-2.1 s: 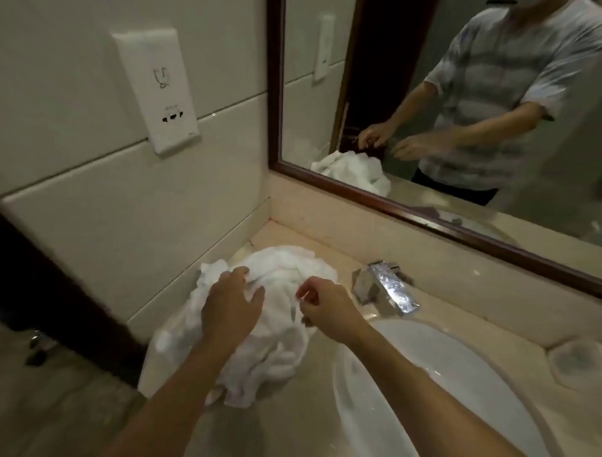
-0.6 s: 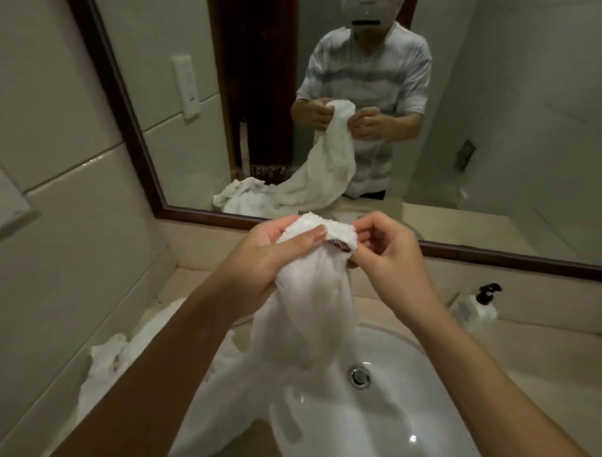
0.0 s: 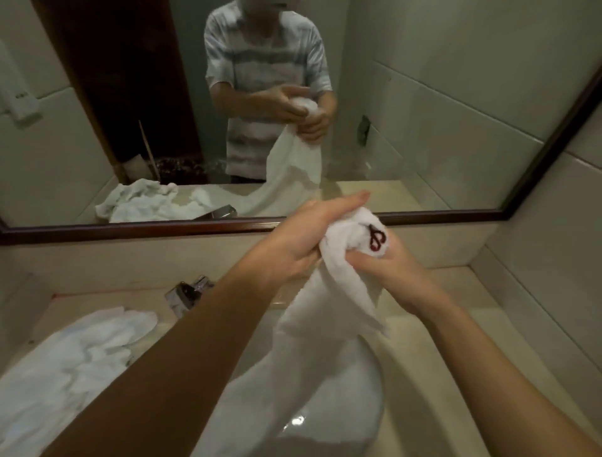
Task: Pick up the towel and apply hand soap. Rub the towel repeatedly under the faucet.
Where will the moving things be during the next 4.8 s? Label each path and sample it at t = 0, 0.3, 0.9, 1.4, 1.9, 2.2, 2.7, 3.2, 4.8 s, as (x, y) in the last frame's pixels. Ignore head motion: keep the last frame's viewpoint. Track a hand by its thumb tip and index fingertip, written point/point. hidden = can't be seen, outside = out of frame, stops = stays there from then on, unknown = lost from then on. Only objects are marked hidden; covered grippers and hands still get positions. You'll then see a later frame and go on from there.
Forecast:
white hand towel: (315, 325) (343, 344) (313, 365) (291, 364) (315, 379) (326, 352) (335, 322) (340, 316) (252, 370)
left hand: (365, 200)/(369, 216) (336, 348)/(336, 316) (309, 301)/(298, 322) (314, 278)/(318, 290) (328, 324)/(326, 328) (325, 278)/(329, 282) (341, 253)/(349, 265) (356, 245)/(361, 256) (210, 335)/(225, 339)
right hand: (337, 254)/(336, 220) (350, 262)/(349, 254) (344, 283)/(349, 270) (310, 309)/(318, 305) (331, 299)/(342, 302) (352, 289)/(373, 293) (380, 245)/(386, 232) (379, 261)/(369, 244) (217, 279)/(219, 281)

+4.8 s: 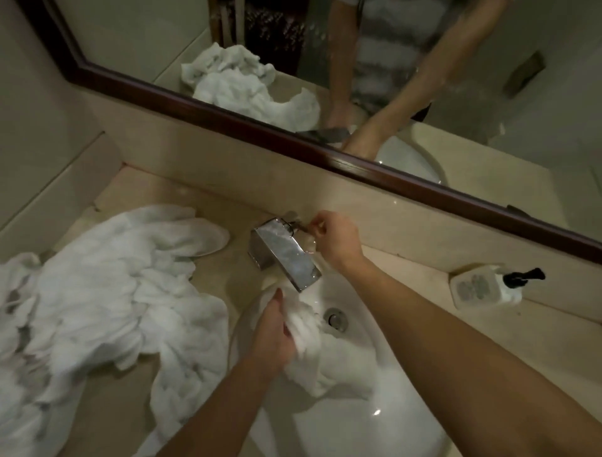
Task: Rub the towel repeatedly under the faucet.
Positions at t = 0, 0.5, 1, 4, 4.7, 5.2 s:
white hand towel: (322, 349) (331, 350) (339, 336) hidden hidden (327, 328)
left hand: (285, 289)/(297, 296) (301, 308)/(300, 300) (282, 316)/(286, 310) unknown
right hand: (311, 226)/(310, 228) (328, 365)/(282, 374) (396, 358)/(369, 348) unknown

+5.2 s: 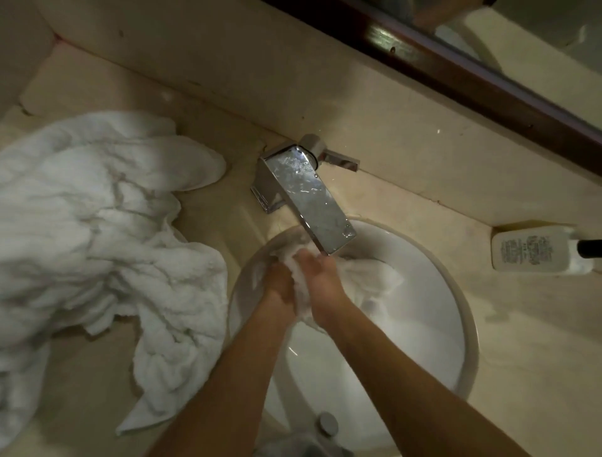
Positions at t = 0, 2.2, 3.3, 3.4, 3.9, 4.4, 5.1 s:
white hand towel: (343, 285) (331, 304) (321, 290) (322, 286) (324, 276) (326, 286) (325, 283)
left hand: (284, 259)/(288, 261) (271, 274)/(290, 279) (304, 251)/(318, 255) (308, 255)/(318, 255) (276, 258)/(297, 258) (331, 260)/(329, 259) (305, 258)/(317, 270)
right hand: (304, 249)/(302, 254) (397, 309)/(375, 296) (329, 229)/(319, 236) (310, 244)/(312, 242) (375, 264)/(353, 255) (329, 248)/(321, 250) (316, 246)/(312, 255)

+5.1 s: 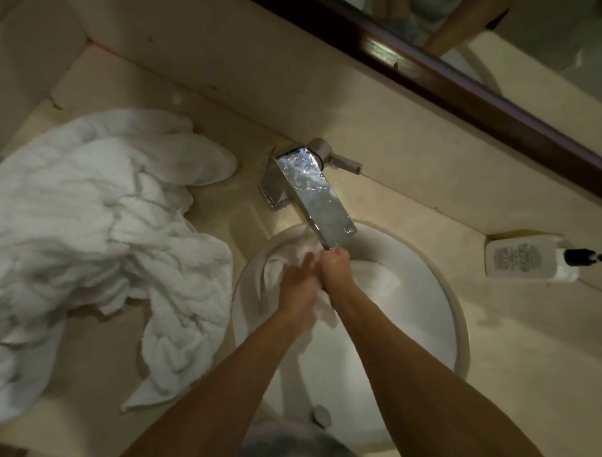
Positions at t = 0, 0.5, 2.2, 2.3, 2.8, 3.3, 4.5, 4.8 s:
white hand towel: (325, 281) (329, 287) (331, 283) (324, 291) (339, 282) (338, 312) (310, 288) (314, 286)
left hand: (306, 255)/(317, 268) (280, 306)/(288, 304) (302, 256)/(305, 258) (309, 254)/(312, 263) (307, 254)/(320, 265) (305, 294)/(309, 302) (302, 245)/(312, 262) (302, 250)/(308, 258)
right hand: (318, 245)/(313, 254) (410, 281)/(383, 274) (304, 251)/(294, 263) (329, 251)/(317, 258) (318, 249)/(307, 263) (390, 343)/(374, 332) (303, 240)/(296, 249) (306, 249)/(297, 259)

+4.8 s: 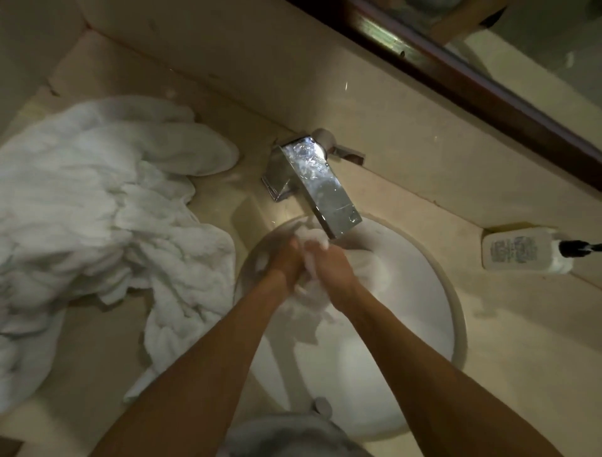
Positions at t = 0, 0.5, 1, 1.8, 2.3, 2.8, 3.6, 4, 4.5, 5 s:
white hand towel: (315, 278) (315, 283) (318, 282) (324, 307) (322, 295) (316, 290) (323, 295) (321, 293) (323, 296) (321, 302)
left hand: (304, 242)/(309, 251) (318, 242)/(328, 269) (292, 289)/(291, 268) (306, 283)/(308, 296) (332, 232)/(330, 258) (301, 237)/(311, 245) (322, 246)/(325, 258) (326, 247)/(332, 263) (275, 284)/(282, 279) (293, 275)/(319, 294)
right hand: (308, 240)/(299, 250) (327, 243)/(320, 258) (336, 284)/(327, 276) (314, 328)/(320, 340) (336, 238)/(325, 243) (299, 230)/(294, 241) (335, 240)/(320, 248) (332, 237)/(319, 249) (356, 316)/(347, 300) (354, 294)/(341, 285)

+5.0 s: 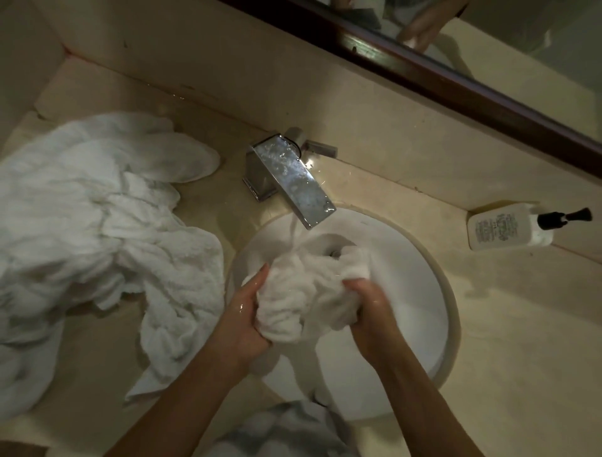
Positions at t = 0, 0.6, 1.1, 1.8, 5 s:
left hand: (279, 269)/(307, 285) (290, 226)/(296, 244) (287, 229)/(308, 235) (296, 237)/(306, 253) (293, 245)/(301, 255)
right hand: (340, 282)/(327, 274) (308, 221)/(301, 236) (294, 232)/(287, 245) (307, 233)/(301, 251) (295, 240)/(281, 256)

